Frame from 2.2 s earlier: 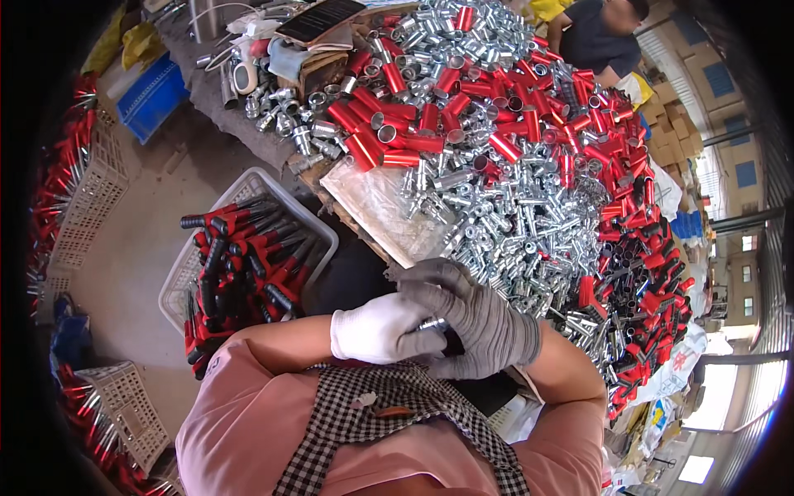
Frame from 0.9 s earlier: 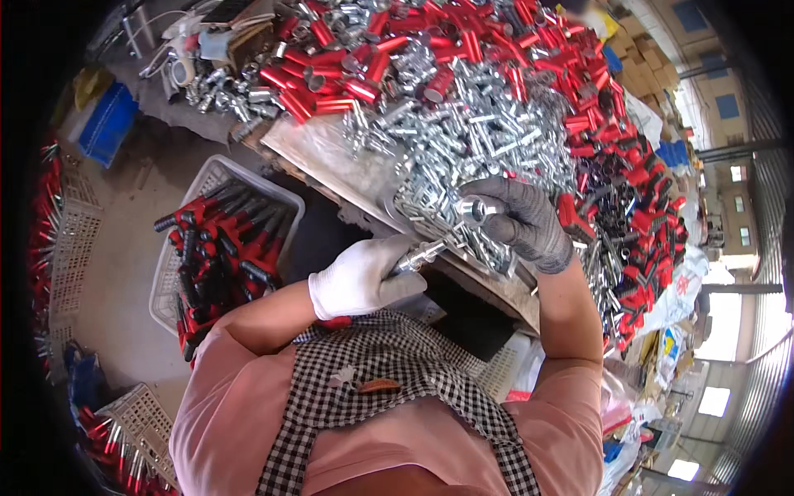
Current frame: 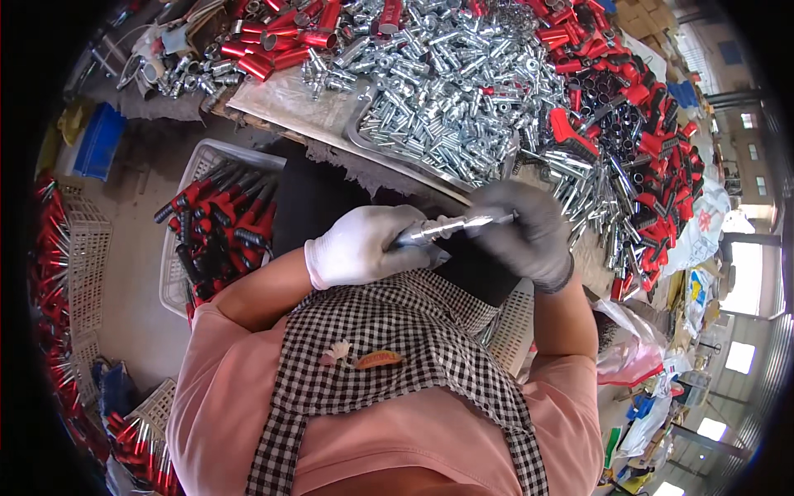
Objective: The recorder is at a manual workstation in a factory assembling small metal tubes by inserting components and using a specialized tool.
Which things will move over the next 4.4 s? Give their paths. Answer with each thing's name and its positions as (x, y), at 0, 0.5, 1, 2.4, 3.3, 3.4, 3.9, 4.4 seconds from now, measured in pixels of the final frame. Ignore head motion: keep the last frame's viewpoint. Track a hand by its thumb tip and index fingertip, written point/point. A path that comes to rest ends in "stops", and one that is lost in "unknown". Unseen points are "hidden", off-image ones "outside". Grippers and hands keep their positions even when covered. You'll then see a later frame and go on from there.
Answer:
red-handled metal tool: (407, 238) (397, 244) (398, 249) (432, 242) hidden hidden hidden hidden
silver metal end cap: (494, 218) (427, 237) (428, 244) hidden hidden hidden hidden hidden
left hand: (417, 265)/(424, 230) (414, 269)/(409, 248) (416, 276)/(412, 251) (408, 224)/(413, 220) (423, 220)/(430, 227) (424, 221)/(430, 228) (426, 227)/(429, 233) (441, 238)/(439, 240)
right hand: (473, 235)/(466, 193) (451, 231)/(448, 173) (441, 256)/(442, 198) (444, 270)/(435, 253) (420, 194)/(415, 196) (421, 198)/(417, 199) (410, 210)/(410, 204) (382, 203)/(388, 190)

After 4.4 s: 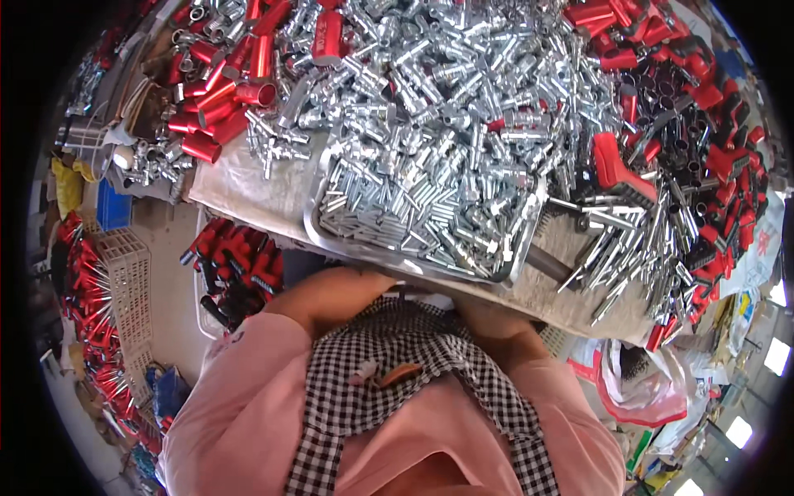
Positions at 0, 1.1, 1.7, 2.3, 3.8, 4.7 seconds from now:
red-handled metal tool: hidden (375, 299) (272, 290) (281, 274) hidden hidden
silver metal end cap: hidden (289, 267) (226, 246) hidden hidden hidden
steel piston rod: hidden hidden hidden hidden (638, 310) (469, 308)
left hand: (466, 270)/(466, 268) (295, 239)/(317, 245) (256, 265)/(273, 269) (291, 252)/(288, 246) (306, 261)/(303, 252) outside
right hand: (395, 243)/(404, 221) (414, 344)/(403, 304) (290, 329)/(284, 326) (373, 322)/(364, 310) (636, 311)/(645, 295) (501, 303)/(470, 267)

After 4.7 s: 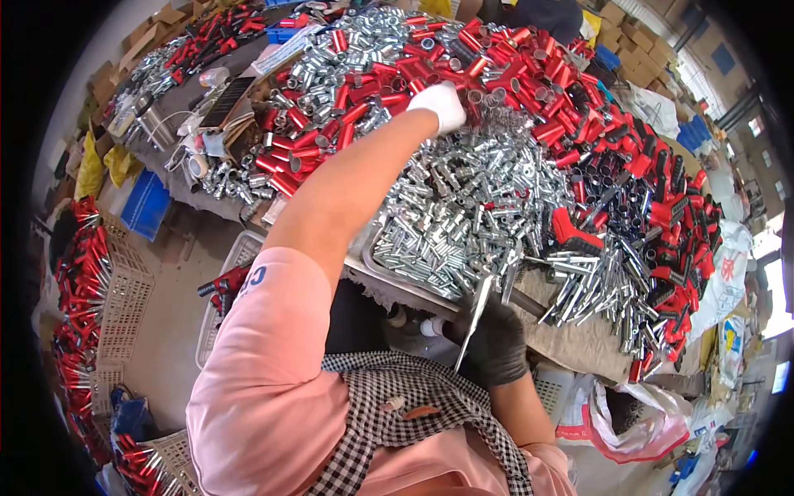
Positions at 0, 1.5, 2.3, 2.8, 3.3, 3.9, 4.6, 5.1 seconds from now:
steel piston rod: (475, 317) (476, 324) (511, 288) (523, 244) (498, 222) (469, 305) (471, 301) (484, 290)
small coil spring: hidden hidden hidden hidden (450, 184) (412, 286) (458, 285) hidden
left hand: (467, 111)/(451, 102) (473, 291)/(458, 295) (481, 133)/(481, 108) (479, 141)/(477, 115) (453, 205)/(452, 159) (404, 303)/(426, 275) (460, 306)/(463, 282) (592, 218)/(593, 208)
right hand: (497, 309)/(475, 289) (473, 347)/(483, 313) (517, 313)/(503, 299) (521, 265)/(515, 269) (495, 225)/(487, 222) (489, 326)/(491, 303) (469, 322)/(470, 301) (480, 305)/(490, 287)

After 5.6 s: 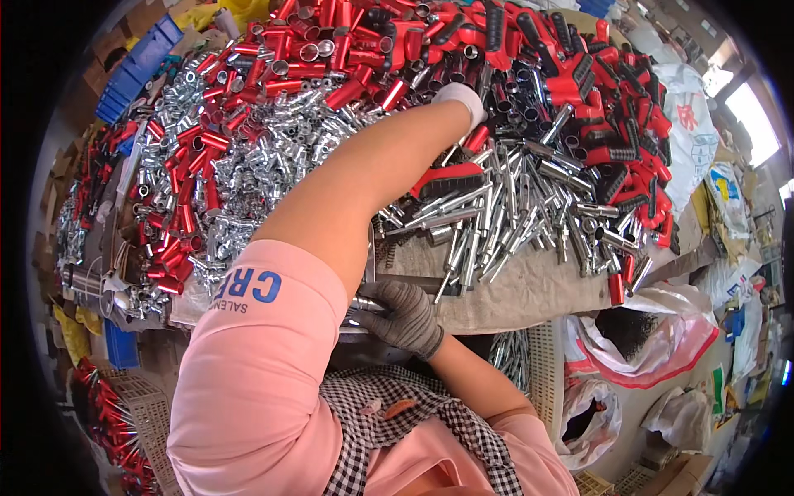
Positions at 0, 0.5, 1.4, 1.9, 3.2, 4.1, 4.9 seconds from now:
steel piston rod: (366, 304) (368, 300) (362, 276) (361, 321) hidden hidden hidden
chrome barrel tube: hidden hidden (258, 168) (263, 297) (346, 346) (337, 390) (329, 391)
chrome barrel tube: hidden hidden (330, 195) (316, 215) stops
small metal pin: hidden hidden hidden hidden (294, 236) (321, 378) hidden
red and black pistol-grip handle: hidden (475, 78) (445, 118) stops
left hand: (471, 119)/(467, 111) (480, 113)/(475, 109) (231, 197)/(256, 177) (257, 308)/(261, 302) (297, 280)/(297, 257) (307, 368)/(311, 372) (319, 400)/(313, 378)
right hand: (357, 319)/(362, 292) (359, 317)/(363, 288) (369, 299)/(374, 274) (375, 346)/(378, 324) (355, 369)/(357, 341) (347, 397)/(340, 368) (352, 397)/(331, 371)

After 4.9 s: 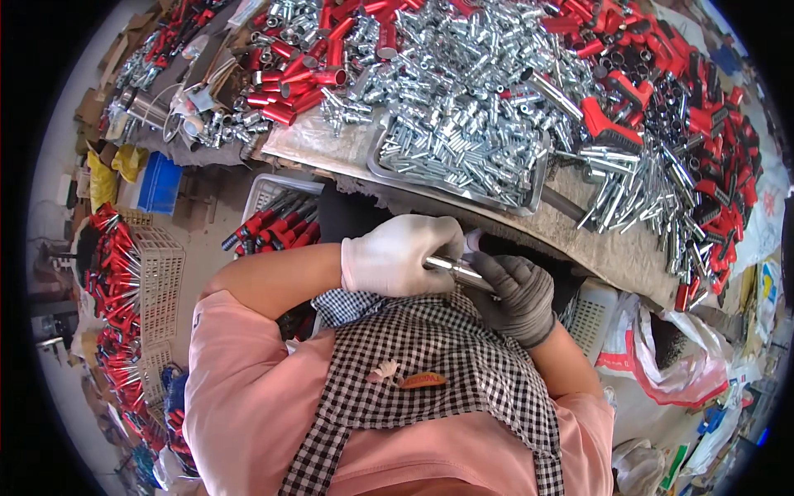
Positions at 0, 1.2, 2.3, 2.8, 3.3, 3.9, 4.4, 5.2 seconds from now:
chrome barrel tube: (462, 273) (479, 205) (453, 255) (428, 292) (427, 291) (428, 291) hidden hidden
red metal sleeve: (328, 77) (337, 60) (444, 189) (449, 232) (461, 222) (463, 227) (465, 213) (467, 243)
left hand: (448, 279)/(448, 253) (339, 79)/(343, 56) (424, 173)/(464, 155) (468, 236)/(477, 227) (473, 255)/(466, 262) (474, 258)/(468, 263) (472, 247)/(463, 249) (463, 263)/(451, 245)
right hand: (473, 289)/(482, 250) (490, 251)/(480, 229) (464, 272)/(435, 248) (549, 173)/(572, 163) (577, 174)/(578, 166) (558, 172)/(566, 162) (575, 120)/(582, 124) (496, 262)/(486, 206)

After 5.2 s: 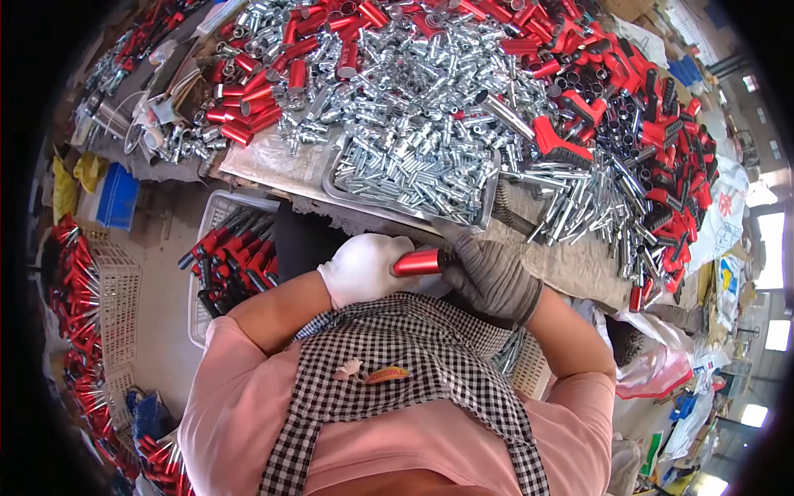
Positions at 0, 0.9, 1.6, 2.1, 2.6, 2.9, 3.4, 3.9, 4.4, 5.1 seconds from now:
chrome barrel tube: hidden (333, 246) (333, 276) (334, 299) (329, 250) (364, 294) (324, 174) (318, 203) (376, 268) (337, 252)
red metal sleeve: (419, 262) (397, 251) (404, 286) (400, 297) (398, 279) (396, 295) (369, 233) hidden hidden hidden
red and black pistol-grip handle: (560, 144) (499, 268) (461, 300) (470, 276) (450, 306) (455, 287) (402, 281) (342, 293) (316, 314) (300, 305)
left hand: (416, 281)/(404, 264) (378, 257)/(372, 243) (378, 288)/(375, 276) (364, 331)/(362, 318) (369, 262)/(363, 254) (368, 321)/(367, 306) (303, 169)/(321, 160) (348, 248)/(331, 248) (389, 285)/(395, 280) (359, 268)/(388, 235)
right hand: (449, 279)/(438, 226) (489, 286)/(478, 245) (452, 316)/(436, 289) (455, 301)/(432, 293) (430, 319)/(425, 291) (432, 314)/(427, 283) (401, 280)/(395, 241) (397, 291)/(384, 260) (483, 162)/(483, 153) (359, 257)/(342, 239)

